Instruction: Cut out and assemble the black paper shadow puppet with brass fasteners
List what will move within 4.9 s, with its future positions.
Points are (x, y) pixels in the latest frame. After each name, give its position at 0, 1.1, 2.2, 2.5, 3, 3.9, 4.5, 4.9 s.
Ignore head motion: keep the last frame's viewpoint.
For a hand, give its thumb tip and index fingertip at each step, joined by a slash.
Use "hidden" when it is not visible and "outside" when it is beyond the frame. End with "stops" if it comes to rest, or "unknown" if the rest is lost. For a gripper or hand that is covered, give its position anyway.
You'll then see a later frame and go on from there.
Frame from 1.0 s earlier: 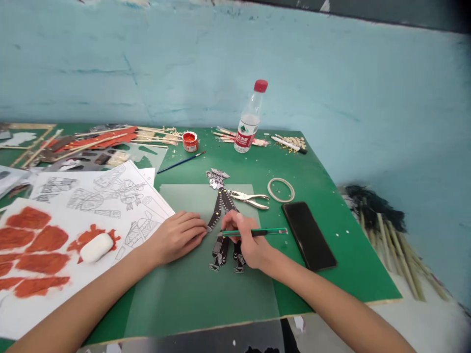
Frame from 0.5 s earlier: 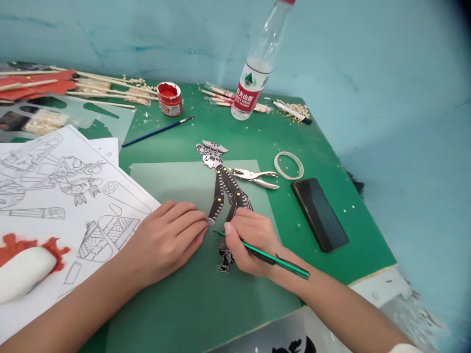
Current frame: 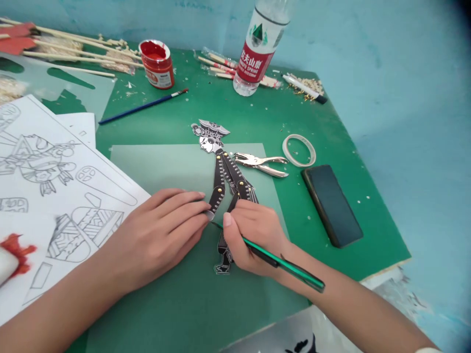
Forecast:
left hand: (202, 226)/(210, 220) (199, 222)/(210, 216) (199, 219)/(211, 215) (194, 221)/(207, 220) (189, 234)/(210, 229) (187, 232)/(208, 224) (185, 232)/(208, 228) (190, 231)/(210, 224)
right hand: (226, 217)/(241, 248) (219, 215)/(235, 242) (221, 211)/(235, 239) (221, 210)/(235, 238) (220, 212)/(236, 241) (219, 216)/(235, 243) (217, 217)/(235, 242) (219, 215)/(233, 236)

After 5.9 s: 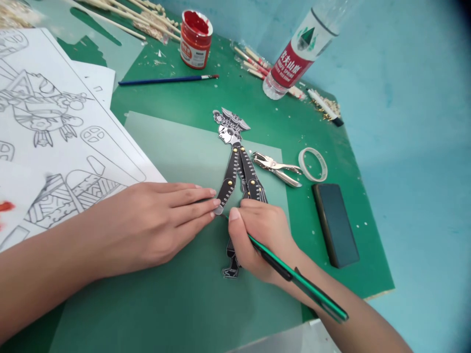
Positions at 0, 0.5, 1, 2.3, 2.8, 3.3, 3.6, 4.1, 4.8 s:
green and black craft knife: (287, 271) (285, 274) (277, 283) (273, 282) (294, 258) (291, 220) (292, 218) (294, 218) (297, 226)
black paper shadow puppet: (247, 188) (246, 189) (247, 191) (246, 190) (247, 186) (233, 174) stops
left hand: (195, 224)/(222, 222) (195, 225)/(222, 221) (200, 224)/(218, 216) (202, 231)/(219, 220) (199, 228)/(223, 221) (201, 233)/(225, 224) (200, 233)/(221, 220) (191, 237)/(223, 225) (200, 235)/(218, 224)
right hand: (232, 212)/(246, 243) (232, 212)/(243, 245) (230, 216)/(241, 251) (230, 219)/(241, 251) (235, 217)/(249, 242) (230, 208)/(251, 219) stops

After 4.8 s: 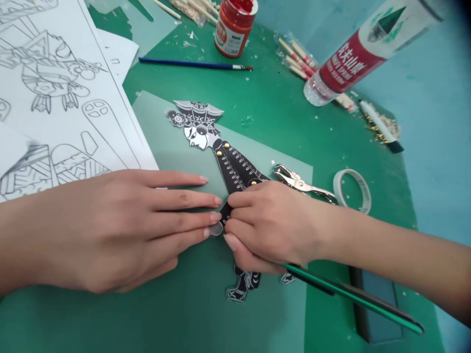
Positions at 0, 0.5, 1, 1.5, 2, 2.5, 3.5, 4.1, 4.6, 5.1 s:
left hand: (185, 254)/(211, 243) (180, 251)/(214, 238) (177, 259)/(212, 253) (177, 258)/(212, 249) (178, 254)/(214, 246) (175, 253)/(212, 248) (177, 260)/(224, 247) (180, 251)/(221, 237) (172, 260)/(217, 245) (173, 260)/(217, 242)

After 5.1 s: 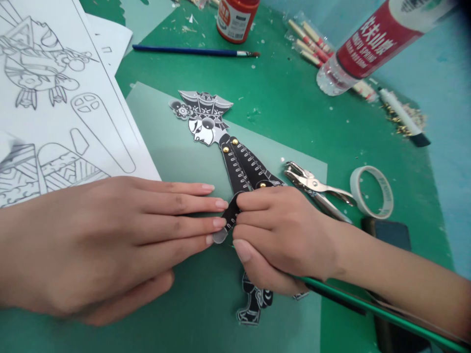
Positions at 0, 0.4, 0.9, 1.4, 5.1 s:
green and black craft knife: (346, 299) (345, 305) (345, 312) (346, 299) (347, 304)
left hand: (173, 272)/(221, 250) (173, 270)/(222, 249) (173, 265)/(228, 252) (173, 268)/(222, 251) (178, 262)/(223, 252)

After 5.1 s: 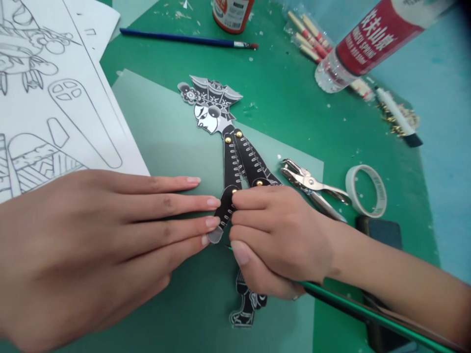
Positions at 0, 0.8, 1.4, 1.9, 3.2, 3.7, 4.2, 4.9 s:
green and black craft knife: (342, 305) (340, 318) (345, 299) (346, 308) (394, 295) hidden hidden hidden
black paper shadow puppet: (250, 182) (251, 183) (251, 182) (250, 182) (249, 180) (266, 203) (276, 273) (247, 216)
left hand: (168, 263)/(216, 252) (166, 267)/(206, 252) (165, 266)/(214, 253) (170, 265)/(213, 249) (166, 267)/(214, 270) unknown
right hand: (225, 241)/(252, 259) (226, 243)/(250, 257) (227, 237)/(252, 260) (227, 238)/(254, 258) (253, 253)/(303, 288) unknown

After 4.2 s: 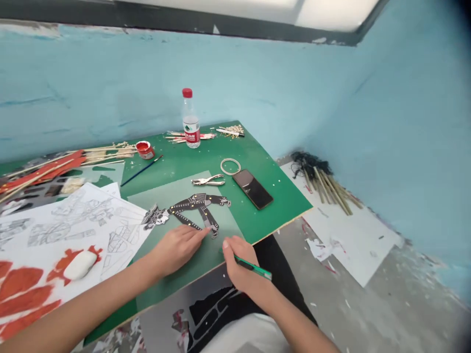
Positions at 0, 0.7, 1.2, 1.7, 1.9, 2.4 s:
green and black craft knife: (249, 266) (227, 263) (219, 256) (226, 259) (227, 262) (216, 258)
black paper shadow puppet: (190, 205) (191, 204) (189, 209) (188, 208) (187, 210) (183, 214)
left hand: (199, 240)/(212, 231) (199, 236)/(205, 234) (187, 238)/(199, 243) (190, 235)/(197, 240) (186, 241)/(196, 233) (178, 244)/(187, 236)
right hand: (225, 243)/(230, 262) (216, 242)/(218, 255) (211, 239)/(213, 253) (212, 237)/(215, 252) (212, 237)/(215, 252) (206, 241)/(207, 254)

